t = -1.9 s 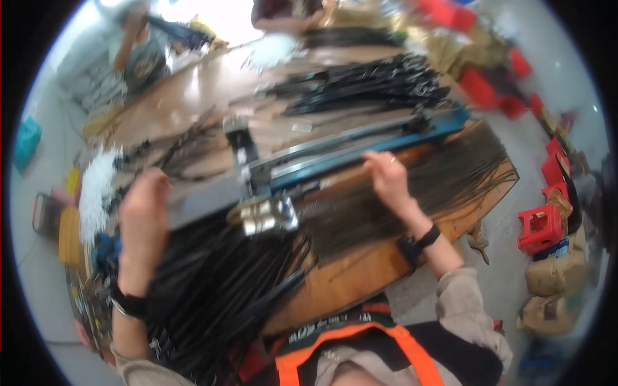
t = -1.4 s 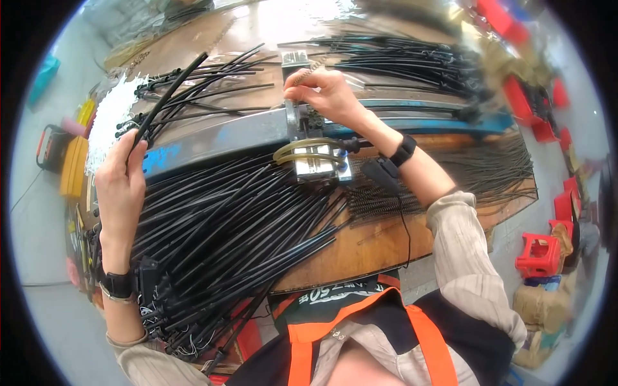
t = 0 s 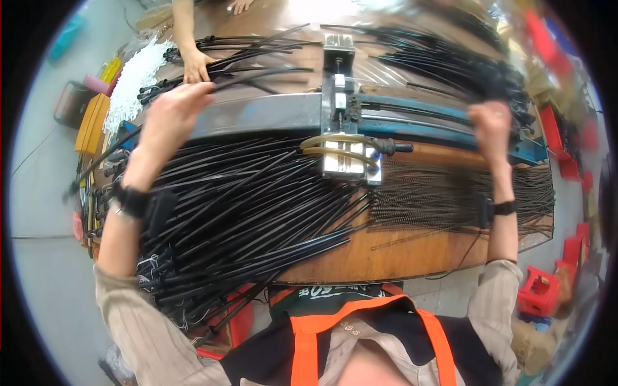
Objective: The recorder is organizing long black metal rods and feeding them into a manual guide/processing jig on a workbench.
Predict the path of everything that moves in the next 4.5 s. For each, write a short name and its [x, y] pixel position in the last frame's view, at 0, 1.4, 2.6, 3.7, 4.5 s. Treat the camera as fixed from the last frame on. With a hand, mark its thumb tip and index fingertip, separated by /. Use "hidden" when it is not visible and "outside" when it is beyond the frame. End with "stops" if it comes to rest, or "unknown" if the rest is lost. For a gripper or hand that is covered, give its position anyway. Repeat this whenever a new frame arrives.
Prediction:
black umbrella shaft rod: [159, 118] [236, 105] hidden [228, 69] [228, 69]
black umbrella shaft rod: hidden hidden [236, 267] [326, 220] [381, 127]
long thin coil spring: hidden hidden [432, 210] [445, 199] [451, 185]
metal sliding carriage of the jig: [485, 118] [510, 130] stops
left hand: [213, 98]/[216, 86] [289, 96]/[280, 98] [301, 244]/[291, 237] [339, 221]/[344, 211] [383, 142]/[412, 131]
right hand: [475, 113]/[471, 110] [415, 159]/[412, 145] [378, 219]/[380, 219] [402, 217]/[411, 200] [439, 190]/[449, 163]

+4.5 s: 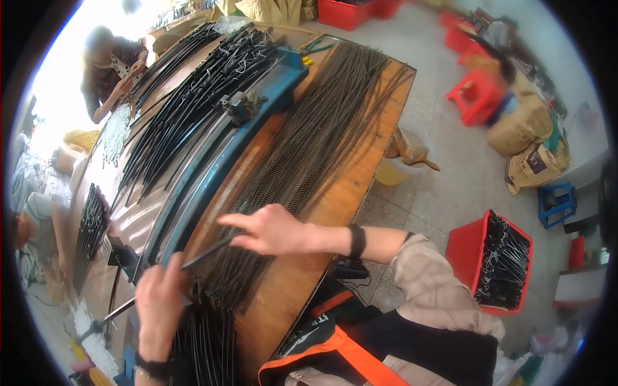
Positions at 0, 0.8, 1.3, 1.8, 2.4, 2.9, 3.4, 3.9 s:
black umbrella shaft rod: [154, 285] [155, 275] [95, 315] [103, 365] [118, 363] [126, 327] [128, 323] [127, 315]
long thin coil spring: [246, 222] [244, 210] [210, 189] [115, 243] [150, 230] hidden hidden hidden
metal sliding carriage of the jig: [239, 106] [239, 106] [239, 106] [239, 106] [239, 106] [233, 121] [230, 125] [164, 223]
left hand: [171, 280]/[168, 257] [166, 267]/[171, 241] [100, 314]/[92, 302] [105, 364]/[97, 357] [121, 360]/[111, 354] [137, 290]/[137, 292] [138, 283]/[138, 288] [135, 287]/[135, 291]
right hand: [243, 238]/[224, 216] [232, 218]/[222, 192] [227, 192]/[218, 184] [123, 280]/[119, 276] [157, 215]/[156, 218] [223, 127]/[225, 125] [223, 131]/[219, 127] [213, 238]/[200, 231]

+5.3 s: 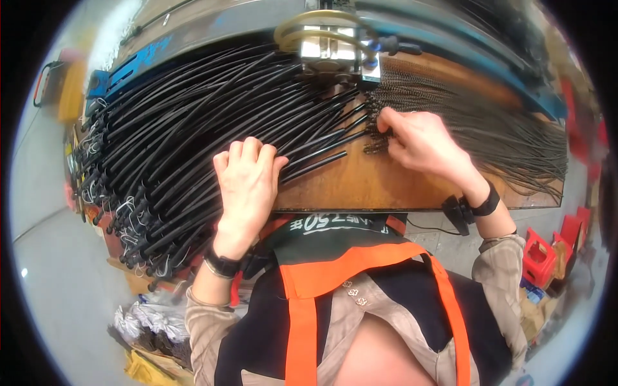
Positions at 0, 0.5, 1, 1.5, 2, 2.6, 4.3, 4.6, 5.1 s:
black umbrella shaft rod: [241, 174] [244, 162] [262, 153] [275, 152] [300, 170] [315, 144] [397, 25] outside [345, 16]
long thin coil spring: hidden hidden [451, 151] [455, 152] [453, 165] [431, 167] [462, 91] [458, 51] [440, 69]
left hand: [281, 157]/[272, 158] [284, 152]/[274, 155] [292, 151]/[284, 153] [298, 150]/[292, 151] [311, 170]/[304, 172] [314, 147]/[309, 147] [363, 21]/[414, 24] [319, 8]/outside [294, 25]/[338, 7]
right hand: [395, 138]/[392, 128] [387, 143]/[378, 127] [380, 151]/[387, 137] [394, 144]/[403, 144] [386, 157]/[381, 133] [385, 167]/[383, 148] [461, 79]/[477, 64] [461, 73]/[467, 63] [448, 71]/[454, 56]

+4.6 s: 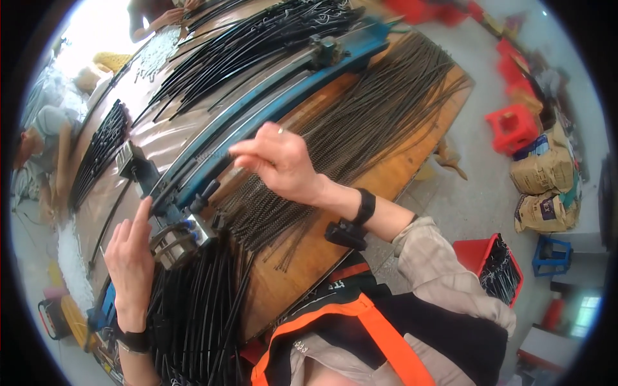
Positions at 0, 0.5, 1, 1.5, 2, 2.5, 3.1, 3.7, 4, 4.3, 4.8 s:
black umbrella shaft rod: [133, 232] [149, 243] [66, 252] [103, 280] [137, 213] [139, 222] [138, 232] [137, 209] [110, 236] [111, 217] [111, 217]
black umbrella shaft rod: hidden hidden hidden hidden hidden hidden hidden hidden hidden [160, 312] [184, 319]
long thin coil spring: [217, 154] [224, 183] [143, 161] [129, 207] hidden hidden hidden hidden hidden hidden hidden
metal sliding carriage of the jig: [326, 52] [326, 52] [326, 52] [326, 52] [311, 57] [309, 59] [320, 48] stops
left hand: [140, 232]/[146, 200] [141, 257]/[141, 230] [65, 280]/[59, 270] [94, 302]/[88, 295] [137, 217]/[136, 217] [142, 207]/[142, 216] [143, 211]/[142, 214] [132, 214]/[130, 212] [114, 245]/[106, 238] [167, 291]/[161, 289] [197, 295]/[191, 286]
right hand: [237, 164]/[233, 149] [229, 176]/[221, 160] [160, 171]/[157, 167] [140, 201]/[144, 194] [295, 61]/[296, 59] [296, 61]/[296, 57] [242, 177]/[235, 163] [246, 180]/[247, 163] [267, 190]/[266, 179] [251, 189]/[243, 186] [250, 211]/[246, 203]

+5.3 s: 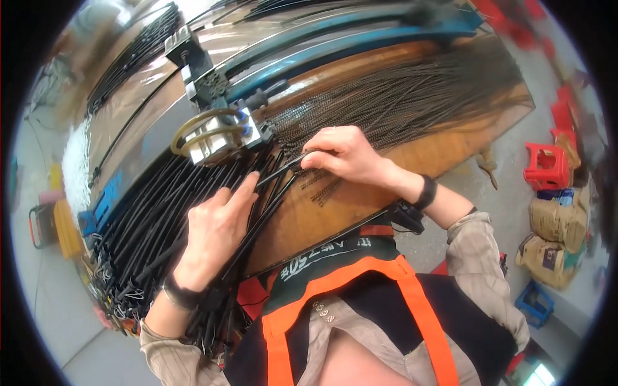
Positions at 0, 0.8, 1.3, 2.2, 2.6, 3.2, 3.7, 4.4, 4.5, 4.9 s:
black umbrella shaft rod: [222, 207] [225, 179] [251, 66] [141, 116] [149, 157] [65, 185] [84, 200] [132, 140] stops
long thin coil spring: [367, 138] [362, 102] [402, 65] [342, 71] [314, 86] [203, 46] [164, 96] hidden hidden hidden
metal sliding carriage of the jig: [420, 14] [420, 14] [420, 14] [420, 14] [420, 14] [420, 14] [420, 14] [414, 12] [413, 11] [396, 11]
left hand: [251, 198]/[258, 174] [237, 162]/[254, 126] [265, 84]/[308, 51] [149, 118]/[175, 77] [147, 162]/[164, 127] [68, 185]/[63, 174] [87, 204]/[80, 194] [174, 101]/[169, 106] stops
right hand: [304, 165]/[306, 153] [307, 141]/[304, 105] [413, 58]/[421, 43] [362, 91]/[362, 57] [292, 109]/[291, 63] [210, 63]/[206, 57] [180, 96]/[185, 89] [402, 8]/[402, 7] [399, 8]/[401, 7] [386, 17]/[377, 5]

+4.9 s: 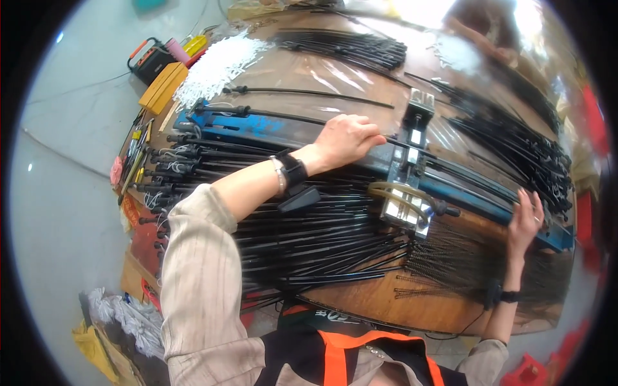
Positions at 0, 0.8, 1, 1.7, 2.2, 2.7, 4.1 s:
black umbrella shaft rod: [319, 123] [336, 131] [350, 116] [303, 106] hidden hidden hidden
black umbrella shaft rod: hidden hidden hidden [299, 282] [277, 277] [278, 279] [252, 258]
metal sliding carriage of the jig: [526, 205] [433, 165] [433, 165] hidden hidden hidden hidden
black valve lever handle: [449, 210] [437, 212] [449, 198] [450, 200] hidden hidden hidden
left hand: [379, 138]/[367, 137] [371, 137]/[361, 137] [378, 129]/[372, 127] [333, 126]/[336, 120] [343, 276]/[341, 272] [370, 284]/[374, 273] [174, 253]/[161, 245]
right hand: [518, 204]/[520, 192] [438, 221]/[441, 210] [442, 214]/[448, 204] [411, 278]/[407, 271] [408, 272]/[408, 267] [416, 274]/[420, 275] [382, 271]/[383, 269]

